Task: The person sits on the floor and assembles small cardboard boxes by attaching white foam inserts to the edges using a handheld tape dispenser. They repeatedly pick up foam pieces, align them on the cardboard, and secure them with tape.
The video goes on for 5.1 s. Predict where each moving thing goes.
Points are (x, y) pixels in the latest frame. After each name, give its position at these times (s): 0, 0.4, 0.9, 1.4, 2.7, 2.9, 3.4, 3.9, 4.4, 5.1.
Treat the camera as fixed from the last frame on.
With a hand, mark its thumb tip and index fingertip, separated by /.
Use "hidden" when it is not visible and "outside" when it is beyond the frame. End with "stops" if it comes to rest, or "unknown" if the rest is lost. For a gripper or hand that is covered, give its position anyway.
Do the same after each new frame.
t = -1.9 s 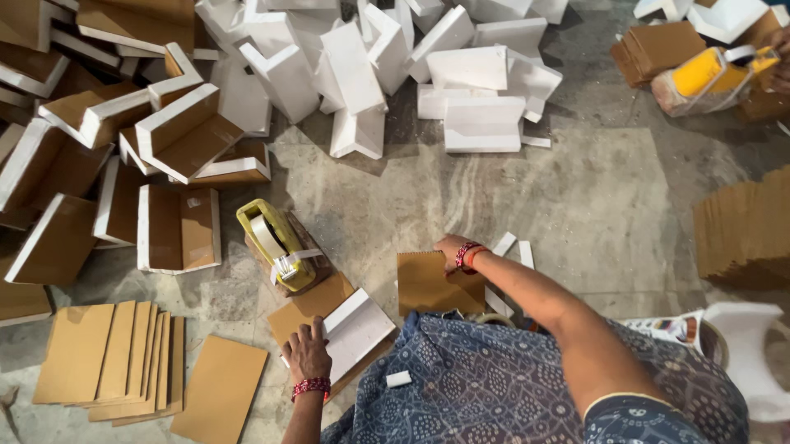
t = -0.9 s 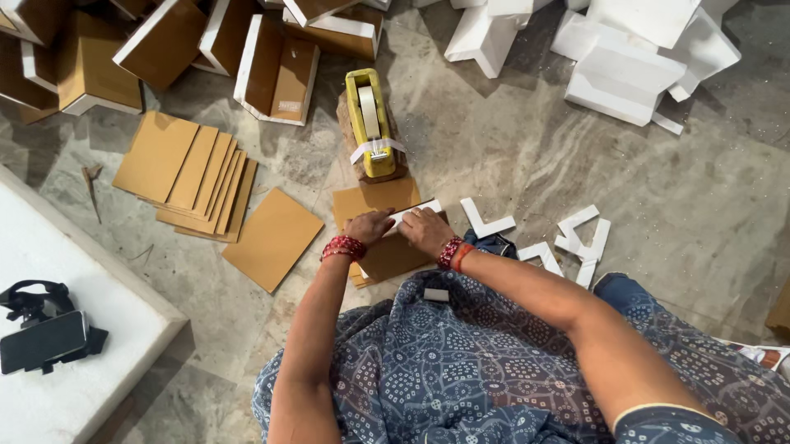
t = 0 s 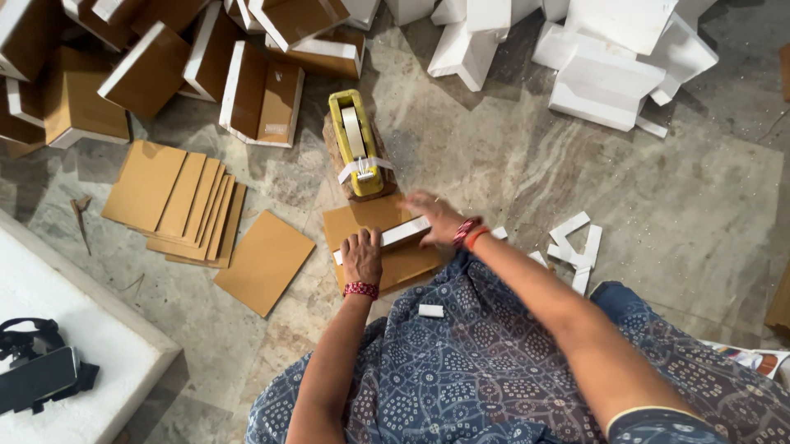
white L-shaped foam corner: (385, 239) (384, 237) (391, 237) (382, 229) (361, 231) (358, 230) (356, 233) (359, 233) stops
brown cardboard liner sheet: (393, 258) (393, 257) (399, 255) (388, 250) (376, 251) (374, 248) (372, 253) (376, 251) (377, 252) (377, 258)
left hand: (370, 248)/(374, 230) (381, 248)/(385, 227) (376, 248)/(388, 226) (350, 246)/(343, 228) (377, 238)/(379, 218) (377, 235)/(378, 216) (379, 235)/(375, 215) (377, 235)/(375, 216) (379, 240)/(379, 217) (381, 247)/(384, 230)
right hand: (420, 242)/(402, 206) (417, 229)/(403, 220) (418, 239)/(420, 209) (423, 228)/(415, 209) (374, 164)/(379, 165) (398, 213)/(402, 217) (400, 237)/(409, 231) (411, 211)/(407, 214) (380, 186)/(386, 196) (400, 228)/(403, 225)

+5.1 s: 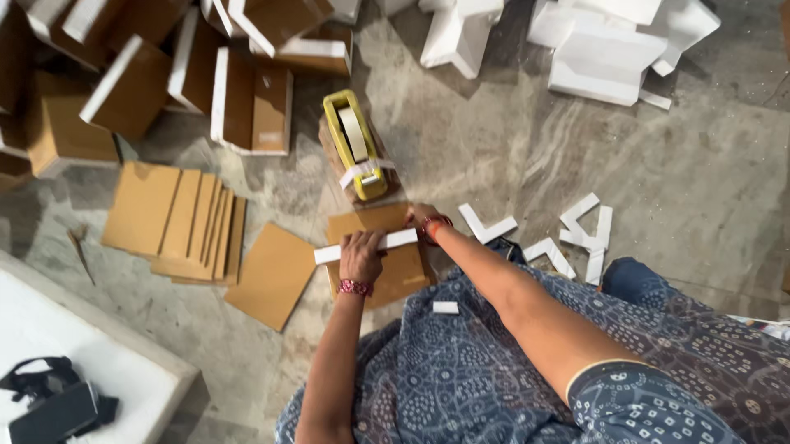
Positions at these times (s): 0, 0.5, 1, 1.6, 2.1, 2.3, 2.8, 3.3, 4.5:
white L-shaped foam corner: (365, 247) (362, 251) (390, 237) (422, 223) (426, 216) (429, 215) (430, 221) (428, 223) (434, 227)
brown cardboard liner sheet: (381, 266) (378, 272) (396, 259) (425, 249) (427, 241) (436, 236) (440, 243) (430, 251) (435, 255)
brown cardboard backing sheet: (368, 232) (369, 235) (387, 222) (412, 211) (415, 202) (416, 202) (418, 206) (414, 211) (423, 212)
left hand: (384, 255)/(385, 237) (383, 255)/(384, 235) (362, 258)/(356, 238) (397, 241)/(388, 222) (398, 235)/(388, 218) (399, 237)/(391, 220) (401, 244)/(392, 222) (396, 239)/(391, 227) (412, 248)/(395, 236)
right hand: (401, 232)/(404, 228) (400, 250)/(397, 227) (425, 235)/(424, 217) (376, 172)/(385, 173) (398, 230)/(406, 234) (403, 253)/(404, 256) (403, 243)/(400, 244) (382, 202)/(386, 197) (407, 226)/(403, 214)

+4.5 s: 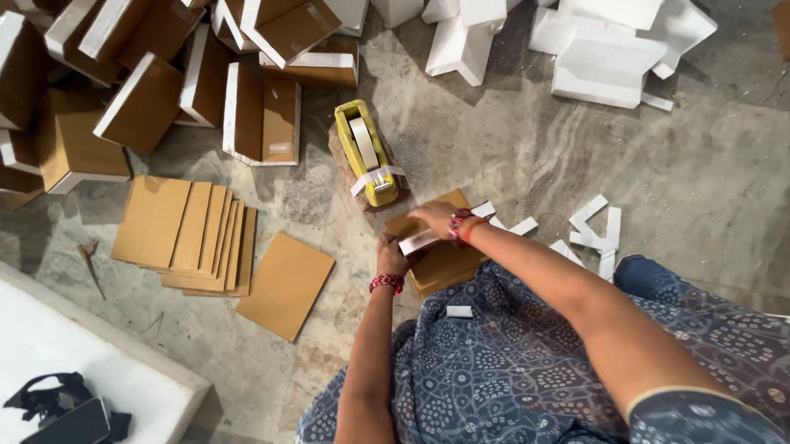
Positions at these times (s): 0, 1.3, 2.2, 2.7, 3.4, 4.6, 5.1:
white L-shaped foam corner: (442, 231) (377, 250) (382, 241) (379, 244) (396, 255) (416, 233) (429, 230)
brown cardboard liner sheet: (444, 258) (395, 264) (400, 259) (400, 259) (414, 272) (426, 258) (429, 255)
brown cardboard backing sheet: (431, 216) (374, 244) (380, 234) (379, 239) (395, 249) (411, 224) (427, 219)
left hand: (421, 251)/(404, 240) (387, 246)/(392, 226) (393, 238)/(399, 220) (389, 243)/(400, 225) (410, 250)/(412, 234) (393, 248)/(383, 230) (405, 248)/(393, 231)
right hand: (415, 230)/(411, 218) (377, 177)/(384, 178) (418, 233)/(429, 228) (397, 196)/(397, 201) (411, 237)/(421, 234) (413, 221)/(406, 186) (363, 185)/(373, 186)

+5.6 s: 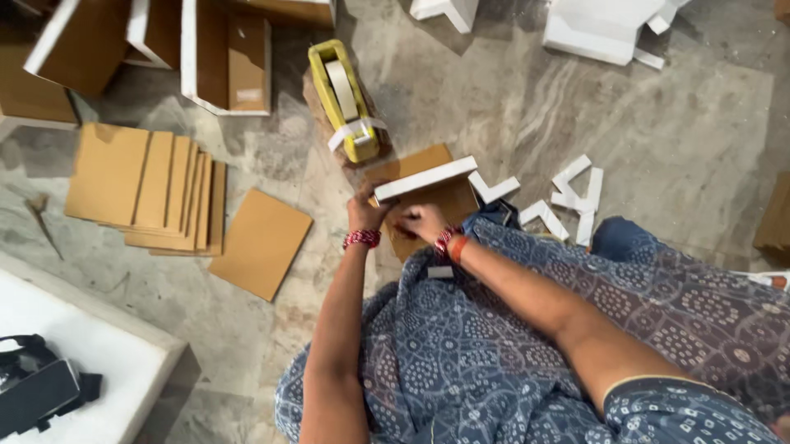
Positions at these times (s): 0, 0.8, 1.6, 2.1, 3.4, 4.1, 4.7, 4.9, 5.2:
white L-shaped foam corner: (426, 180) (424, 197) (431, 204) (449, 213) (468, 232) hidden hidden hidden hidden
brown cardboard liner sheet: (433, 206) (433, 220) (428, 231) (443, 240) (475, 251) hidden hidden hidden hidden
brown cardboard backing sheet: (418, 169) (416, 186) (425, 193) (447, 203) (457, 221) hidden hidden hidden hidden
white L-shaped foam corner: (446, 10) (446, 10) (446, 10) (446, 10) (446, 10) (446, 10) (446, 10) outside (512, 122)
left hand: (390, 208)/(382, 192) (381, 215)/(382, 205) (401, 220)/(380, 210) (407, 236)/(411, 213) (426, 268)/(423, 252) (366, 248)/(348, 226) (395, 252)/(349, 213) (393, 253)/(347, 218) (383, 226)/(351, 204)
right hand: (397, 223)/(398, 224) (403, 225)/(406, 224) (383, 208)/(393, 202) (398, 218)/(406, 204) (514, 216)/(495, 207) outside (435, 73)/(443, 52) (456, 32)/(462, 18) (558, 110)/(553, 102)

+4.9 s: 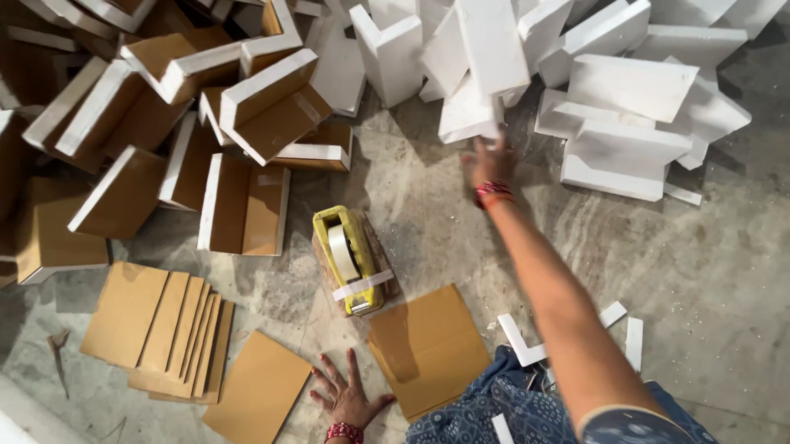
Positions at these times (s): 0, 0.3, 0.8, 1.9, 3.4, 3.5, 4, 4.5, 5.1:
white L-shaped foam corner: (472, 113) (535, 267) (541, 325) (488, 334) (387, 385) (385, 385) (385, 400) (387, 389) (397, 389)
brown cardboard liner sheet: (258, 388) (258, 388) (258, 388) (258, 388) (258, 388) (258, 388) (260, 385) (275, 432) outside
brown cardboard backing sheet: (428, 349) (428, 349) (431, 364) (388, 356) (386, 338) stops
left hand: (395, 396)/(348, 349) (386, 361)/(353, 332) (409, 374)/(393, 319) (342, 348)/(349, 325) (345, 360)/(358, 357) (349, 362)/(360, 359) (284, 418)/(236, 367) outside/(262, 438) (379, 415)/(364, 388)
right hand: (475, 156)/(482, 141) (592, 261)/(585, 250) (565, 332)/(550, 305) (511, 341)/(516, 310) (388, 374)/(368, 363) (386, 376)/(367, 366) (389, 374)/(378, 367) (392, 373)/(387, 360) (396, 364)/(393, 362)

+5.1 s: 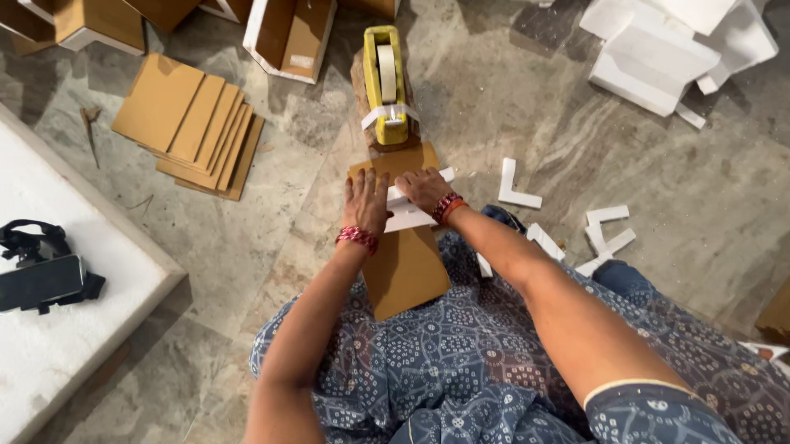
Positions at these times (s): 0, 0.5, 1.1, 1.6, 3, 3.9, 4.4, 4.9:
white L-shaped foam corner: (407, 202) (416, 202) (418, 197) (406, 194) (417, 189) (365, 194) (373, 193) (368, 186)
brown cardboard liner sheet: (404, 268) (407, 273) (416, 280) (426, 232) (421, 206) (384, 214) (386, 211) (382, 207)
brown cardboard backing sheet: (397, 176) (397, 176) (397, 176) (397, 176) (397, 176) (376, 181) (383, 181) (377, 175)
left hand: (393, 210)/(386, 182) (389, 204)/(389, 190) (391, 200)/(388, 186) (386, 205)/(381, 189) (386, 204)/(390, 190) (386, 198)/(395, 178) (392, 195)/(399, 177) (390, 186)/(395, 170)
right hand: (409, 188)/(406, 186) (405, 263)/(396, 240) (426, 278)/(407, 253) (444, 218)/(438, 214) (446, 193)/(441, 155) (410, 198)/(407, 177) (410, 119)/(415, 127) (424, 192)/(423, 193)

